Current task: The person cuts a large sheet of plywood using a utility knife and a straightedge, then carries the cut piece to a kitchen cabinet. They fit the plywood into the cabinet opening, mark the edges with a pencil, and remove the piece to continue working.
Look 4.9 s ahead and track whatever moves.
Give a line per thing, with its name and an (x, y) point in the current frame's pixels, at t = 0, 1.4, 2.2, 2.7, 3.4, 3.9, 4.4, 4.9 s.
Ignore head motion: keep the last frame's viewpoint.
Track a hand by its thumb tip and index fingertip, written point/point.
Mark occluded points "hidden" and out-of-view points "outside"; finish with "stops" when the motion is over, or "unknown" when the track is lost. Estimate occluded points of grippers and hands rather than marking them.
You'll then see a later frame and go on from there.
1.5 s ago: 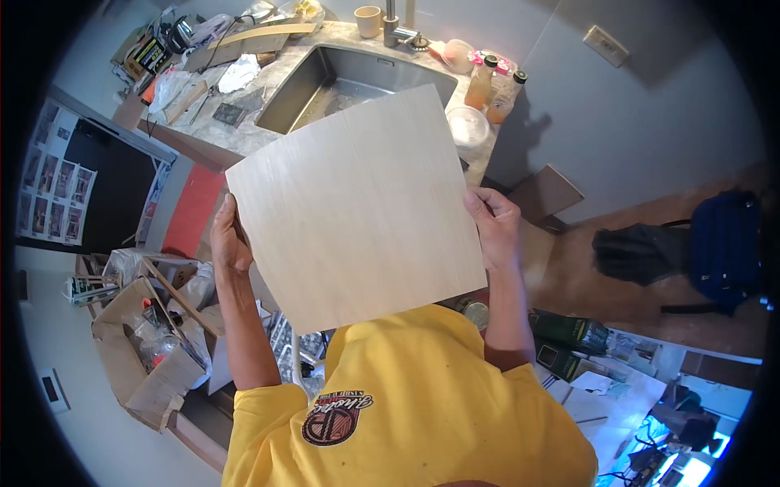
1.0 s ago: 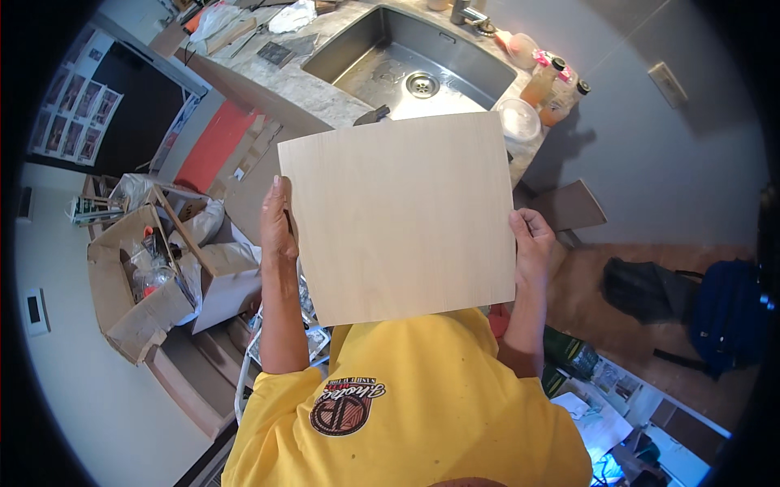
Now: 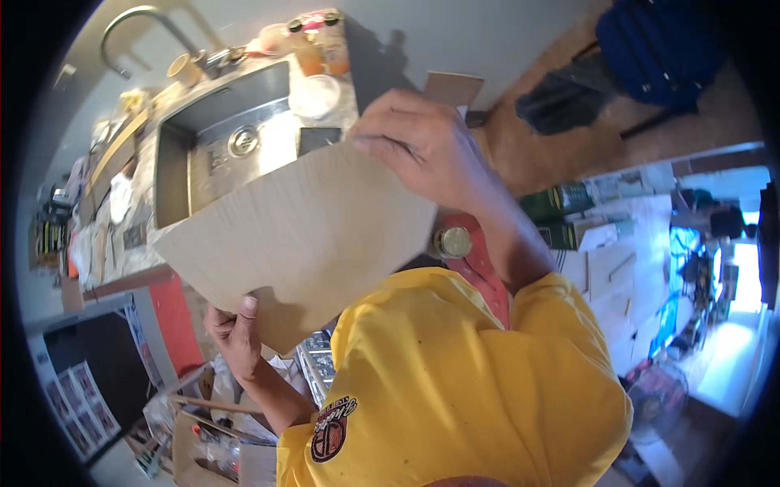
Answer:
light wood-grain plywood panel: (305, 237) (502, 15) (489, 56) (462, 64) (436, 58) outside hidden hidden
left hand: (250, 299)/(244, 285) (485, 48)/(474, 47) (474, 87)/(461, 84) (433, 88)/(422, 89) (418, 76)/(404, 79) unknown
right hand: (370, 145)/(362, 133) outside (496, 7)/(495, 9) (493, 45)/(485, 47) (507, 67)/(495, 65) outside unknown

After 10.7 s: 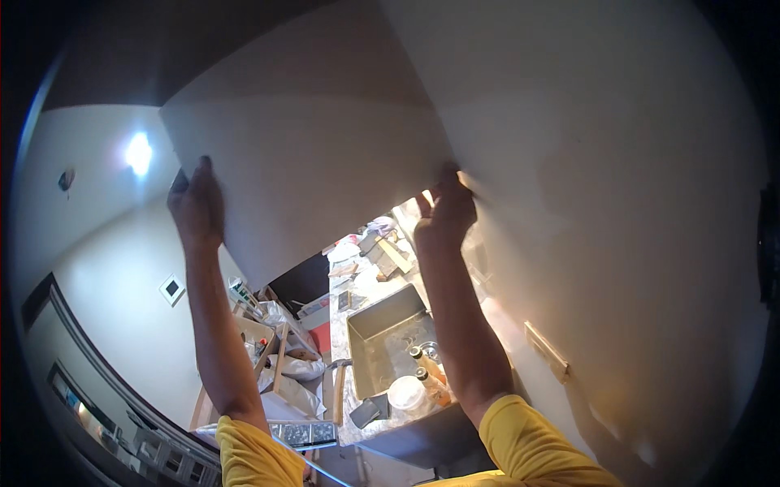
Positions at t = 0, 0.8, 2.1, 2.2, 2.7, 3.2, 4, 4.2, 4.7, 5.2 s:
light wood-grain plywood panel: (307, 136) (310, 141) (307, 139) (301, 141) (289, 146) (286, 156) (289, 157) (291, 160) (289, 156) (296, 149)
left hand: (203, 163)/(208, 155) (202, 159)/(209, 152) (207, 157)/(211, 150) (208, 160)/(210, 154) (203, 159)/(208, 156) (204, 158)/(209, 154) (198, 145)/(207, 149) (199, 146)/(208, 148) (200, 141)/(204, 152) (190, 142)/(204, 156)
right hand: (450, 165)/(446, 172) (448, 158)/(449, 171) (348, 56)/(364, 15) (337, 33)/outside (285, 45)/(282, 19) (232, 81)/(205, 62) (223, 93)/(200, 75) (225, 94)/(202, 77) (218, 101)/(198, 81) (185, 121)/(182, 110)

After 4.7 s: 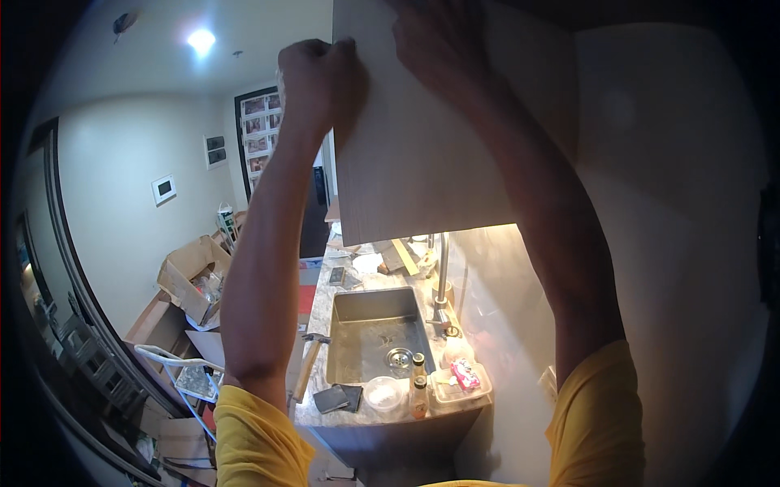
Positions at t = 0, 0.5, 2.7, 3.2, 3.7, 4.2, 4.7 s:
light wood-grain plywood panel: (441, 122) (451, 119) (432, 178) (451, 146) (434, 137) (477, 160) (381, 216)
right hand: (409, 22)/outside (360, 13)/(359, 0) (535, 168)/(563, 143) (551, 218)/(566, 189) (365, 170)/(380, 108) (453, 55)/(477, 28) (313, 344)/(326, 321)

